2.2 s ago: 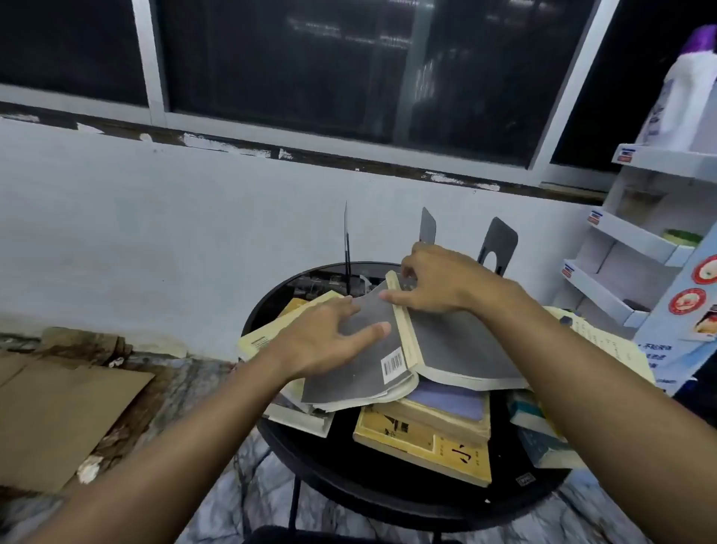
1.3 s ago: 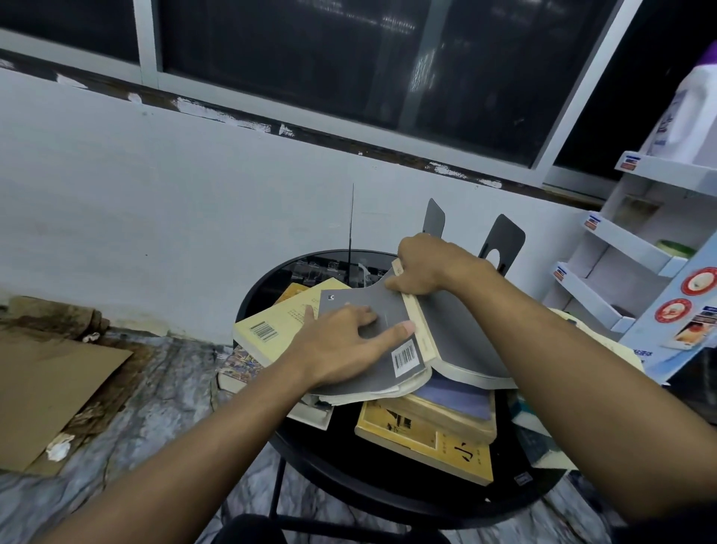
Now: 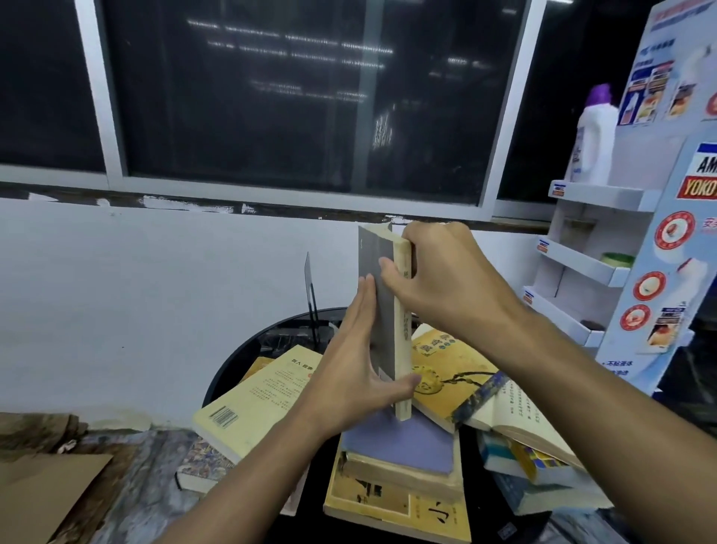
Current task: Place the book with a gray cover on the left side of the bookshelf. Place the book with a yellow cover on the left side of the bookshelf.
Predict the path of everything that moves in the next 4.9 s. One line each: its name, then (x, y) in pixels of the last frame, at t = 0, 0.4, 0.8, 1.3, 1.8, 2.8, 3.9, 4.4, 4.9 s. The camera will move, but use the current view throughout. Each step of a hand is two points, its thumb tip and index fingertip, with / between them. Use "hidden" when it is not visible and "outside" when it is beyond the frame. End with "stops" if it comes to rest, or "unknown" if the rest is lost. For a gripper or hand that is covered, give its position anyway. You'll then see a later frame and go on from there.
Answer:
gray-covered book: (385, 320) (356, 289) (340, 274) (331, 278) (324, 290) (322, 293) (345, 279) stops
left hand: (424, 374)/(371, 270) (386, 328)/(344, 250) (322, 294)/(302, 245) (314, 298)/(311, 256) (312, 298)/(309, 261) (320, 302)/(310, 247) (390, 324)/(385, 291) (453, 349)/(418, 349) (430, 357)/(407, 357)
right hand: (381, 251)/(404, 259) (364, 235)/(383, 248) (357, 233)/(362, 244) (342, 244)/(348, 251) (327, 261)/(335, 272) (320, 297)/(311, 249) (435, 339)/(439, 304) (500, 372)/(514, 365) (479, 357)/(488, 360)

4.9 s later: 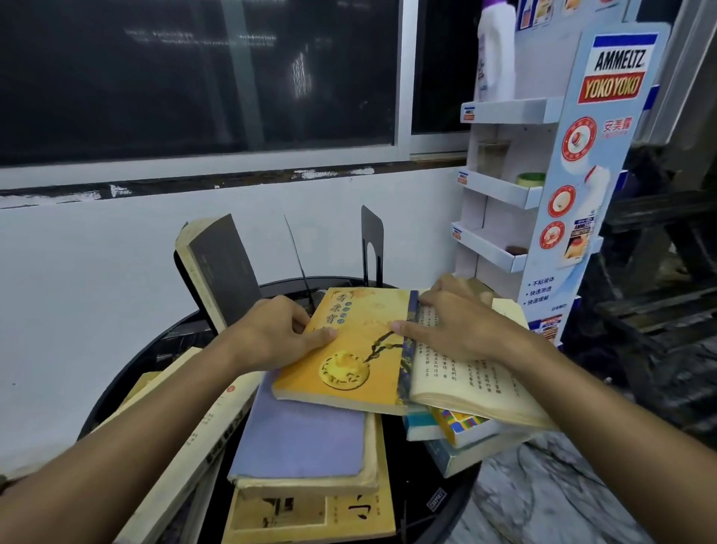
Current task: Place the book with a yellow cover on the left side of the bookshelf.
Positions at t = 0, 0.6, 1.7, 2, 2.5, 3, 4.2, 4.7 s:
gray-covered book: (220, 278) (220, 278) (220, 278) (220, 278) (220, 278) (211, 285) stops
yellow book with dark blue spine: (353, 348) (345, 346) (324, 303) (316, 305) (276, 269) (235, 245) (225, 282) (227, 284)
left hand: (337, 332)/(317, 335) (330, 323)/(316, 333) (304, 284)/(292, 248) (293, 287)/(282, 246) (241, 258)/(226, 217) (198, 270)/(185, 238) (197, 275)/(197, 246) (198, 274)/(194, 236)
right hand: (389, 321)/(404, 319) (367, 311)/(385, 303) (365, 266)/(387, 258) (353, 253)/(379, 236) (278, 207)/(312, 186) (233, 198)/(258, 176) (216, 262)/(230, 253) (205, 270)/(224, 235)

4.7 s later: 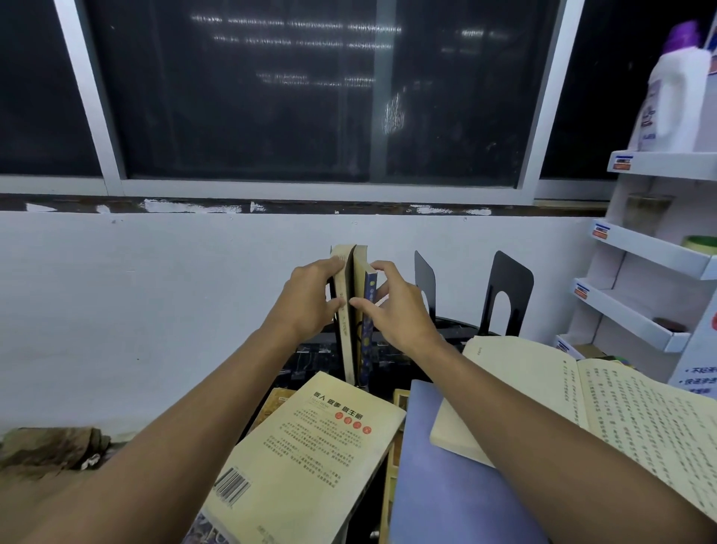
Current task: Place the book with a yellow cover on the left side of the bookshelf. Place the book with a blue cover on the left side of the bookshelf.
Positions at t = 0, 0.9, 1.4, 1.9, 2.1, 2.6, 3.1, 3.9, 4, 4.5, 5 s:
yellow book with dark blue spine: (365, 314) (356, 317) (359, 317) (388, 313) stops
blue-covered book: (583, 409) (583, 409) (583, 409) (583, 409) (583, 409) (596, 437) (613, 435) outside outside (684, 460) (683, 463)
left hand: (342, 300)/(342, 262) (342, 300)/(348, 268) (348, 292)/(342, 257) (435, 338)/(422, 310) (480, 360)/(451, 355) (511, 371)/(465, 399) (530, 309)/(521, 333) (695, 390)/(678, 368) (687, 409)/(669, 384) (600, 406)/(582, 375) (598, 401)/(585, 382)
right hand: (351, 298)/(371, 265) (355, 317)/(345, 260) (380, 323)/(375, 270) (512, 347)/(502, 313) (582, 373)/(568, 345) (681, 435)/(662, 406) (690, 423)/(666, 387) outside outside outside/(706, 428) outside/(716, 424)

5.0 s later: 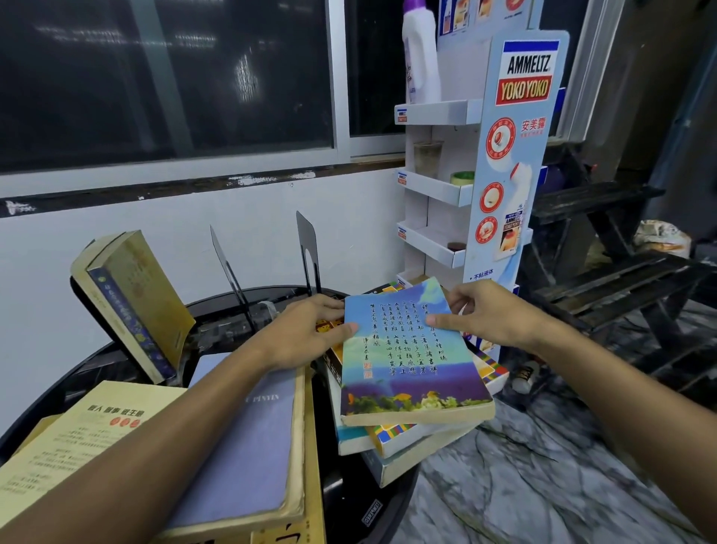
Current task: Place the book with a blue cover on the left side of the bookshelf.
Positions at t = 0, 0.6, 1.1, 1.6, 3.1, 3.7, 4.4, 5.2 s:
gray-covered book: (112, 314) (112, 314) (112, 314) (112, 314) (112, 314) (112, 314) (95, 330) (100, 327)
yellow book with dark blue spine: (140, 305) (140, 305) (140, 305) (140, 305) (140, 305) (140, 305) (100, 321) (90, 320)
blue-covered book: (412, 353) (406, 329) (375, 270) (370, 266) (350, 281) (220, 281) (147, 281) (165, 304)
left hand: (355, 325)/(357, 312) (343, 300)/(337, 296) (317, 243)/(309, 209) (320, 276)/(318, 251) (352, 329)/(335, 260) (154, 300)/(125, 230) (116, 304)/(102, 278) (114, 299)/(106, 253)
right hand: (427, 318)/(434, 316) (422, 288)/(434, 273) (410, 246)/(423, 224) (398, 246)/(433, 211) (347, 210)/(371, 208) (200, 200)/(226, 197) (121, 213)/(145, 224) (130, 263)/(150, 258)

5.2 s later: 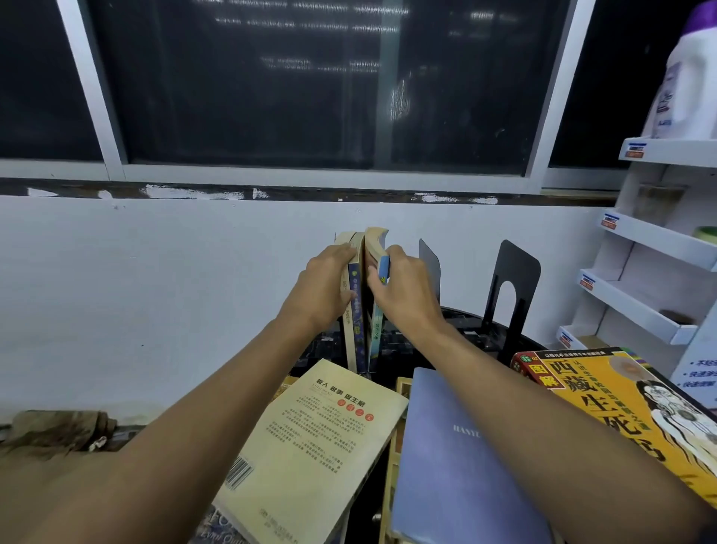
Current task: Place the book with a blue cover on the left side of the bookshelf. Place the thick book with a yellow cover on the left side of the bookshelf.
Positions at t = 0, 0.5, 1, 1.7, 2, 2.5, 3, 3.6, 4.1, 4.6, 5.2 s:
gray-covered book: (346, 314) (347, 310) (346, 312) (348, 313) (369, 311) stops
yellow book with dark blue spine: (357, 308) (357, 307) (357, 309) (359, 311) (385, 309) stops
blue-covered book: (376, 303) (372, 304) (369, 303) (371, 302) (395, 295) stops
thick yellow book with black spine: (622, 409) (622, 409) (622, 409) (622, 409) (622, 409) (622, 409) outside outside outside hidden hidden
left hand: (354, 291)/(356, 249) (353, 292)/(351, 247) (353, 294)/(353, 249) (363, 281)/(353, 237) (421, 293)/(413, 252) (542, 361)/(506, 330) (580, 383)/(513, 393) (577, 390)/(524, 395) (595, 345)/(560, 325) (632, 294)/(607, 236) (625, 347)/(627, 289)
right hand: (375, 262)/(387, 261) (363, 280)/(368, 249) (367, 292)/(361, 248) (385, 298)/(384, 248) (454, 315)/(449, 278) (605, 359)/(599, 326) (658, 378)/(650, 379) (646, 379)/(636, 384) (684, 343)/(680, 309) outside (694, 306)/outside

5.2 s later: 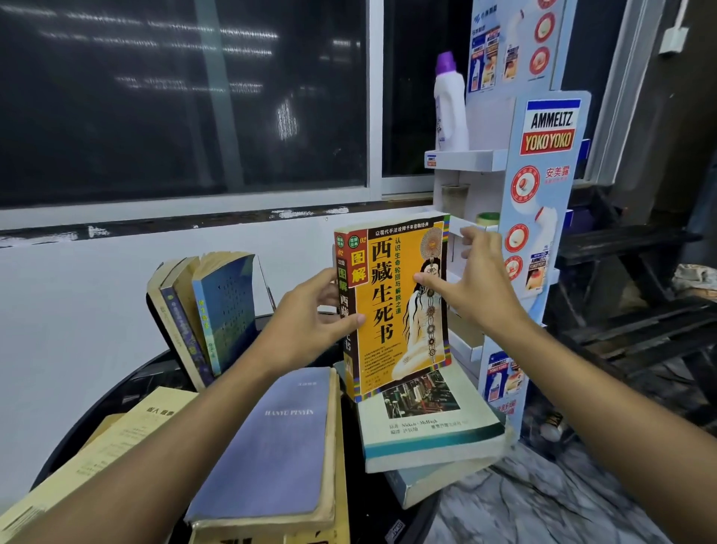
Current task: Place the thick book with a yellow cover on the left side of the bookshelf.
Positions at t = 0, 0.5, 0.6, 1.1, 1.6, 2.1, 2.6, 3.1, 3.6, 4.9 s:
gray-covered book: (171, 326) (171, 326) (171, 326) (171, 326) (171, 326) (171, 326) (171, 326) (164, 355) (160, 349) (157, 347)
yellow book with dark blue spine: (187, 320) (187, 320) (187, 320) (187, 320) (187, 320) (187, 320) (187, 320) (176, 356) (172, 341) (168, 337)
blue-covered book: (224, 312) (224, 312) (224, 312) (224, 312) (224, 312) (224, 312) (224, 312) (213, 315) (205, 316) (199, 327)
thick yellow book with black spine: (394, 305) (397, 309) (396, 310) (421, 327) (438, 325) (397, 322) (333, 303) (269, 282) (230, 279) (218, 317)
left hand: (363, 315)/(361, 272) (371, 349)/(367, 288) (379, 354)/(373, 300) (425, 379)/(417, 307) (446, 382)/(437, 305) (311, 324)/(295, 274) (206, 301)/(201, 260) (183, 307)/(183, 282) (188, 310)/(187, 275) (187, 308)/(184, 269)
right hand: (417, 275)/(458, 232) (366, 306)/(404, 244) (355, 310)/(395, 241) (387, 276)/(425, 246) (430, 266)/(454, 248) (383, 248)/(406, 245) (306, 225)/(333, 226) (234, 205)/(264, 206) (204, 226)/(226, 225) (196, 300)/(190, 254)

